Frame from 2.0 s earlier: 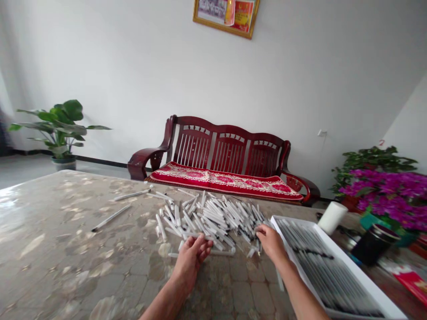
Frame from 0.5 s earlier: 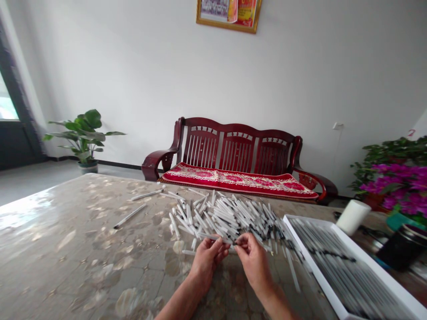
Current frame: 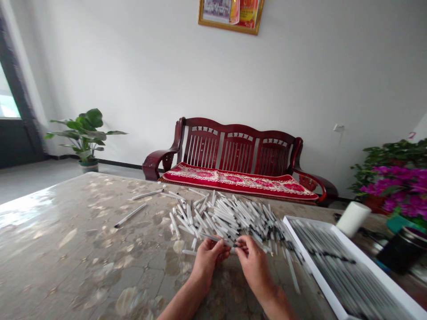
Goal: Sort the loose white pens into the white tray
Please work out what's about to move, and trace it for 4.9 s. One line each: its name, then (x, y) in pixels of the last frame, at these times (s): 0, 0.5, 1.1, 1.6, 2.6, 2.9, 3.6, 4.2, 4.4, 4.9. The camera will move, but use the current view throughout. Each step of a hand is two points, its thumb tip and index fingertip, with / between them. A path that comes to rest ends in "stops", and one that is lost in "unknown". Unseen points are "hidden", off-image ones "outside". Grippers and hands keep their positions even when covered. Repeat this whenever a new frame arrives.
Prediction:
white pen: (219, 241) (217, 241) (221, 243) (220, 244) (219, 243) (221, 244) (230, 251) (225, 239) (227, 240) (226, 246)
left hand: (226, 239)/(220, 241) (227, 240)/(221, 242) (230, 243)/(225, 246) (227, 241)/(223, 245) (228, 242)/(224, 246) (231, 244)/(226, 247) (229, 240)/(229, 244) (224, 237)/(220, 236) (224, 239)/(220, 237) (229, 243)/(226, 242)
right hand: (239, 247)/(236, 243) (239, 247)/(234, 241) (238, 249)/(232, 243) (237, 247)/(235, 253) (235, 245)/(234, 255) (237, 242)/(236, 256) (263, 241)/(257, 242) (253, 245)/(247, 242) (247, 247)/(240, 245) (243, 251)/(237, 250)

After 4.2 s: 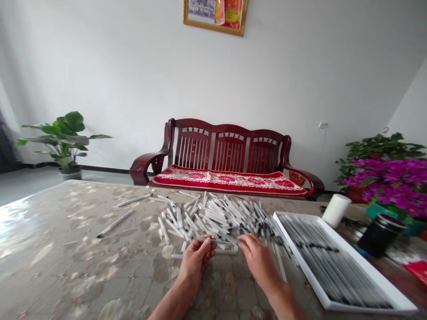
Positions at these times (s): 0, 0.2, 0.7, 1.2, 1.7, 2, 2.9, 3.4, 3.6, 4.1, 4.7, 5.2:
white pen: (215, 240) (216, 241) (216, 247) (219, 243) (238, 233) (291, 216) (323, 224) hidden hidden hidden hidden hidden
left hand: (213, 238)/(209, 238) (214, 240)/(210, 239) (217, 244)/(215, 244) (212, 241)/(209, 239) (224, 253)/(218, 239) (224, 252)/(220, 245) unknown
right hand: (243, 243)/(237, 242) (237, 247)/(230, 245) (233, 251)/(227, 250) (233, 247)/(230, 240) (245, 227)/(242, 227) (288, 212)/(286, 217) (325, 230)/(325, 230) (264, 223)/(262, 221) (257, 230)/(256, 228) (252, 246)/(250, 250) (246, 243)/(244, 244) (252, 263)/(247, 267)

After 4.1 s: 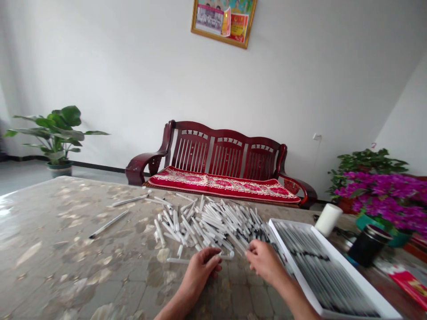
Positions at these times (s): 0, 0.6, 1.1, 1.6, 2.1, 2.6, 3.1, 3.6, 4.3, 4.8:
white pen: hidden (202, 247) (197, 245) (196, 245) (215, 252) (195, 242) (198, 243) (202, 245) stops
thin black pen refill: hidden hidden (234, 256) (226, 268) (223, 255) hidden hidden hidden hidden hidden
left hand: (223, 255)/(221, 253) (208, 240)/(206, 245) (200, 240)/(198, 243) (198, 241)/(197, 243) (214, 247)/(213, 250) (204, 241)/(203, 241) (204, 242)/(203, 242) (206, 245)/(205, 243) (214, 248)/(208, 246) (215, 248)/(210, 247)
right hand: (248, 252)/(246, 256) (242, 249)/(240, 249) (248, 269)/(243, 273) (243, 280)/(236, 283) (228, 256)/(229, 258) (237, 238)/(234, 239) (234, 238)/(233, 242) (222, 242)/(222, 243) (224, 242)/(222, 255) (224, 245)/(222, 257)

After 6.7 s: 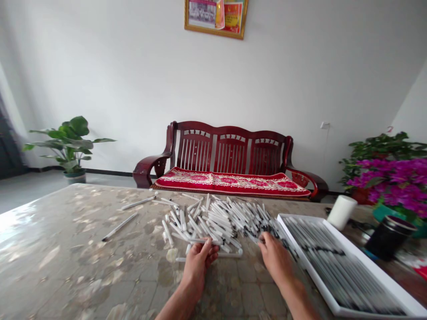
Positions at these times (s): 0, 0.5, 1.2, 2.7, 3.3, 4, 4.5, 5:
white pen: (203, 241) (222, 245) (227, 247) (231, 246) (297, 229) (331, 227) hidden hidden
left hand: (214, 238)/(210, 241) (219, 250)/(222, 254) (219, 253)/(224, 250) (222, 254)/(223, 249) (221, 256)/(224, 252) (217, 261)/(224, 262) stops
right hand: (259, 243)/(256, 243) (249, 240)/(245, 237) (245, 243)/(240, 243) (231, 246)/(227, 247) (292, 222)/(292, 228) (329, 229)/(329, 230) (318, 225)/(314, 225) (257, 226)/(258, 228)

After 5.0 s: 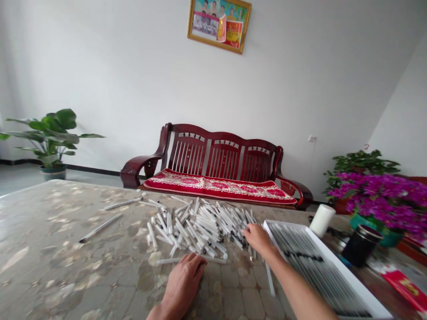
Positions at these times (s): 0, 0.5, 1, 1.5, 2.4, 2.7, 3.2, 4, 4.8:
white pen: hidden hidden (197, 254) (187, 260) (180, 259) (182, 259) (201, 258) (189, 248) (196, 251)
left hand: (202, 264)/(207, 268) (209, 263)/(213, 260) (204, 247)/(202, 256) (193, 242)/(192, 248) (195, 243)/(192, 248) (199, 242)/(195, 248) (210, 254)/(206, 256) (202, 246)/(199, 248) (206, 249)/(202, 251)
right hand: (244, 231)/(244, 234) (238, 248)/(239, 256) (252, 251)/(252, 251) (261, 260)/(260, 263) (238, 286)/(231, 291) (239, 278)/(232, 283) (219, 247)/(222, 253) (224, 246)/(219, 247) (216, 253)/(214, 255)

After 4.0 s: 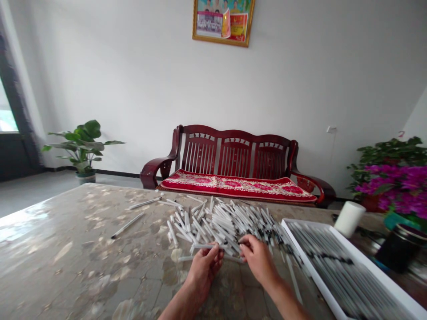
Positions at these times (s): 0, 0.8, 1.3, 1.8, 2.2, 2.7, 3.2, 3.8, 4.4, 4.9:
white pen: (208, 246) (215, 249) (213, 251) (215, 252) (216, 254) (217, 256) (223, 255) (227, 260) (217, 246) (217, 246)
left hand: (220, 244)/(217, 246) (225, 248)/(220, 249) (226, 250)/(222, 251) (228, 253)/(224, 255) (230, 255)/(227, 258) (230, 256)/(227, 260) (235, 259)/(232, 258) (230, 252)/(228, 260) (220, 243)/(217, 245) (220, 242)/(217, 246)
right hand: (242, 244)/(237, 245) (234, 251)/(232, 253) (233, 250)/(232, 254) (236, 251)/(234, 261) (236, 253)/(236, 266) (238, 253)/(237, 268) (243, 247)/(245, 271) (270, 239)/(266, 243) (275, 248)/(272, 248) (254, 250)/(248, 241)

